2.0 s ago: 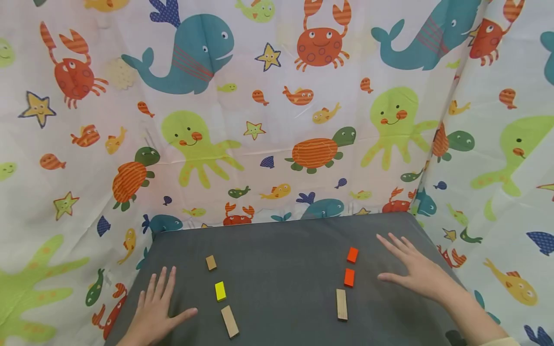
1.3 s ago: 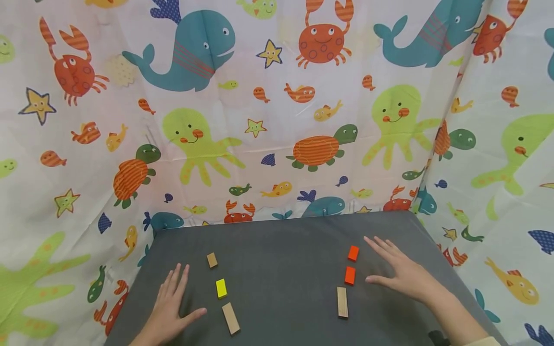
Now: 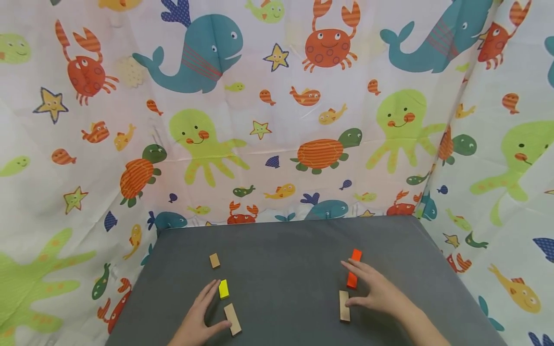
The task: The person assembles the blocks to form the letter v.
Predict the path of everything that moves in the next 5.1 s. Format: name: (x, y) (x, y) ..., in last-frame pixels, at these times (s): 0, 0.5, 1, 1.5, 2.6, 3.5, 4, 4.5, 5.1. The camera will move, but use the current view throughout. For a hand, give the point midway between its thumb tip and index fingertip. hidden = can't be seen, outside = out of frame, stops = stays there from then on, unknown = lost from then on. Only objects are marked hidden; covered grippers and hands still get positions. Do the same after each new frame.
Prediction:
long wooden block: (232, 319) (232, 319) (232, 319) (233, 320) (256, 301) (278, 290) stops
long wooden block: (345, 306) (345, 306) (345, 306) (343, 307) (344, 306) (344, 307) (344, 308) (343, 307) (332, 295)
left hand: (229, 295) (238, 303) (241, 313) (240, 319) (262, 300) (283, 290) stops
right hand: (343, 281) (341, 292) (340, 302) (341, 308) (342, 309) (341, 309) (341, 308) (340, 308) (330, 296)

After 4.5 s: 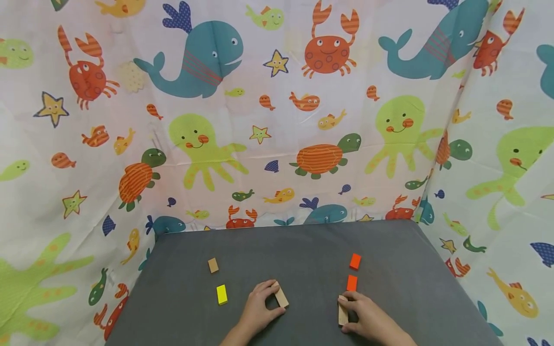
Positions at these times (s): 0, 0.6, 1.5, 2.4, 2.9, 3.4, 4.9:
long wooden block: (343, 311) (332, 300) (309, 287) (297, 292) stops
left hand: (285, 296) (286, 296) (286, 295) (286, 296) (286, 296) (287, 293) (301, 311)
right hand: (339, 312) (330, 300) (308, 287) (296, 292) (293, 292) (295, 289) (347, 271)

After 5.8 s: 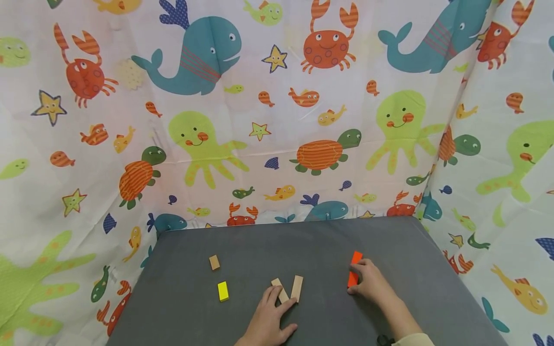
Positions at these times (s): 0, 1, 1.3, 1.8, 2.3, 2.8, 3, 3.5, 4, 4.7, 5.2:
small red block: (352, 280) (349, 276) (346, 274) (337, 273) (327, 270) (322, 267) (319, 266) (317, 265) (311, 264) (302, 264) (300, 266)
right hand: (350, 277) (347, 276) (345, 274) (335, 271) (326, 269) (320, 266) (318, 265) (315, 264) (310, 263) (301, 263) (299, 265)

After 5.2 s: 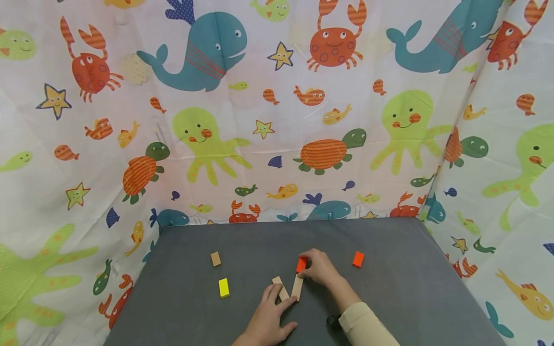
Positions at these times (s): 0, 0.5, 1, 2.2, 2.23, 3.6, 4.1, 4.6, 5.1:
right hand: (300, 265) (300, 265) (298, 264) (314, 251) (314, 251) (346, 252) (352, 256) (352, 257) (356, 259)

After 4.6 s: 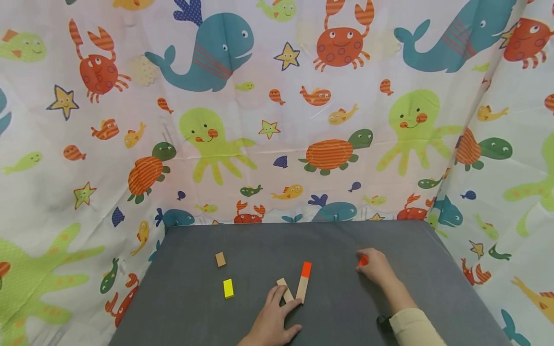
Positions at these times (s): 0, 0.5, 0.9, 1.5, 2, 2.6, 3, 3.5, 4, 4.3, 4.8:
small red block: (364, 260) (364, 262) (357, 257) (348, 251) (340, 250) (330, 248) (321, 248) (313, 250) (309, 254) stops
right hand: (358, 260) (362, 261) (355, 256) (347, 250) (340, 247) (329, 245) (321, 246) (312, 248) (308, 251) stops

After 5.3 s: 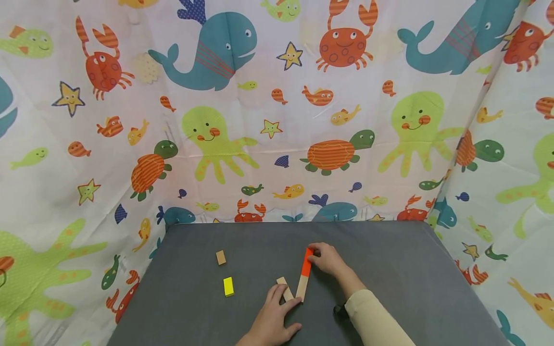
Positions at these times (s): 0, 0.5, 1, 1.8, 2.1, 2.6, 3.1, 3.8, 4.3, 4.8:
left hand: (305, 311) (305, 311) (305, 311) (307, 301) (302, 292) (280, 280) (263, 275) (241, 280) (239, 287) (239, 289)

